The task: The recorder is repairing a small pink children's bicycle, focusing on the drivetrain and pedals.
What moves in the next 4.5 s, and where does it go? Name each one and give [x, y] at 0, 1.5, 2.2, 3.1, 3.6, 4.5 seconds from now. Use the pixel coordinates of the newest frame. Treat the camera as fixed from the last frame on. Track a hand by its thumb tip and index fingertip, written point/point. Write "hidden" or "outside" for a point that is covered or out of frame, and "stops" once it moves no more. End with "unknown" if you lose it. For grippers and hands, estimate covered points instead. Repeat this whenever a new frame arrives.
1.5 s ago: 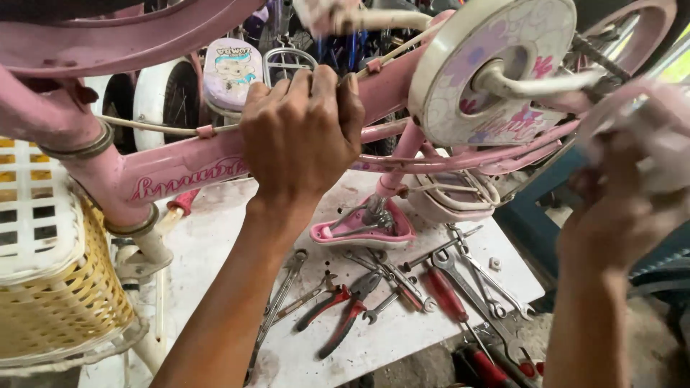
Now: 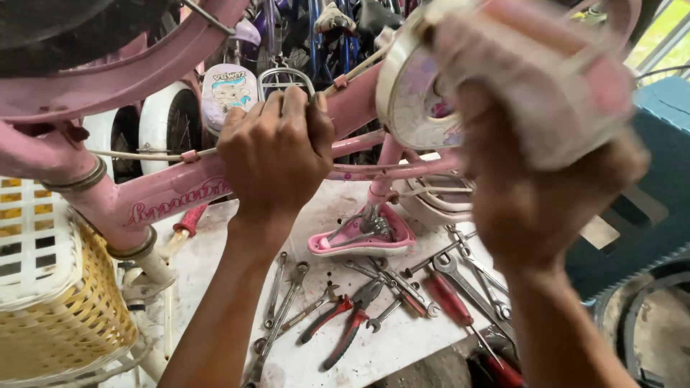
pale pink pedal with white crank arm: [539, 81] [445, 234] [434, 177] [609, 71] [422, 230] [436, 232]
left hand: [320, 95]/[303, 113] [307, 104]/[291, 120] [303, 106]/[288, 124] [305, 104]/[285, 118] [303, 105]/[287, 121] [303, 107]/[287, 124]
right hand: [481, 69]/[495, 35] [397, 237]/[430, 198] [399, 168]/[413, 137] [592, 85]/[581, 85] [392, 245]/[414, 208] [417, 266]/[432, 241]

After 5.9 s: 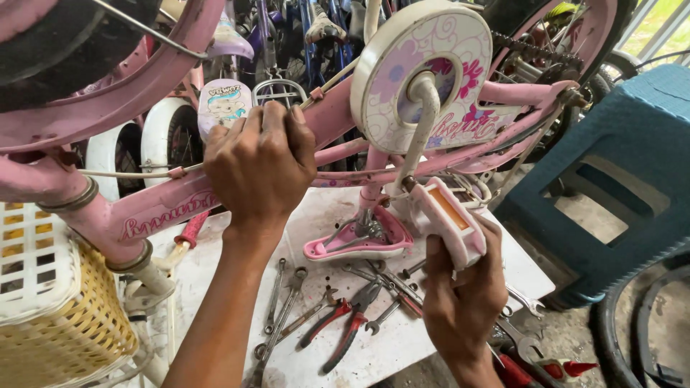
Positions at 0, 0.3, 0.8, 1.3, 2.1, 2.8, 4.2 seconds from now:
pale pink pedal with white crank arm: [448, 221] [509, 185] [622, 22] [424, 227] [424, 227] [424, 227] [554, 38]
left hand: [293, 109]/[281, 122] [287, 106]/[277, 123] [258, 106]/[253, 151] [264, 110]/[258, 155] [262, 110]/[256, 147] [261, 104]/[245, 148] [585, 91]/[625, 9]
right hand: [431, 242]/[453, 216] [506, 197]/[528, 183] [603, 50]/[619, 4] [469, 228]/[468, 206] [466, 200]/[460, 193] [450, 170]/[486, 127] [433, 176]/[481, 135]

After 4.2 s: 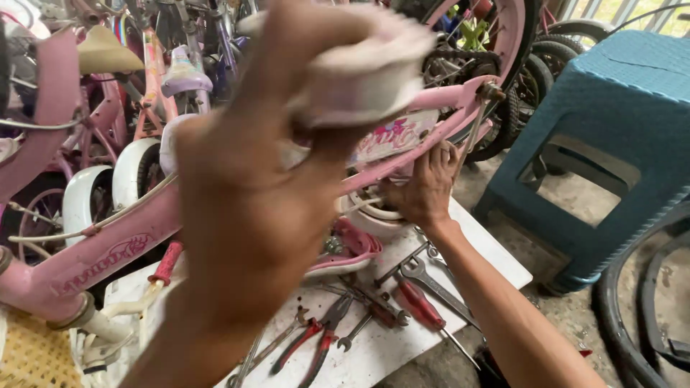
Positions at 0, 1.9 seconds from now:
pale pink pedal with white crank arm: [361, 67] [335, 257]
left hand: [386, 116]/[363, 47] [362, 276]/[366, 244]

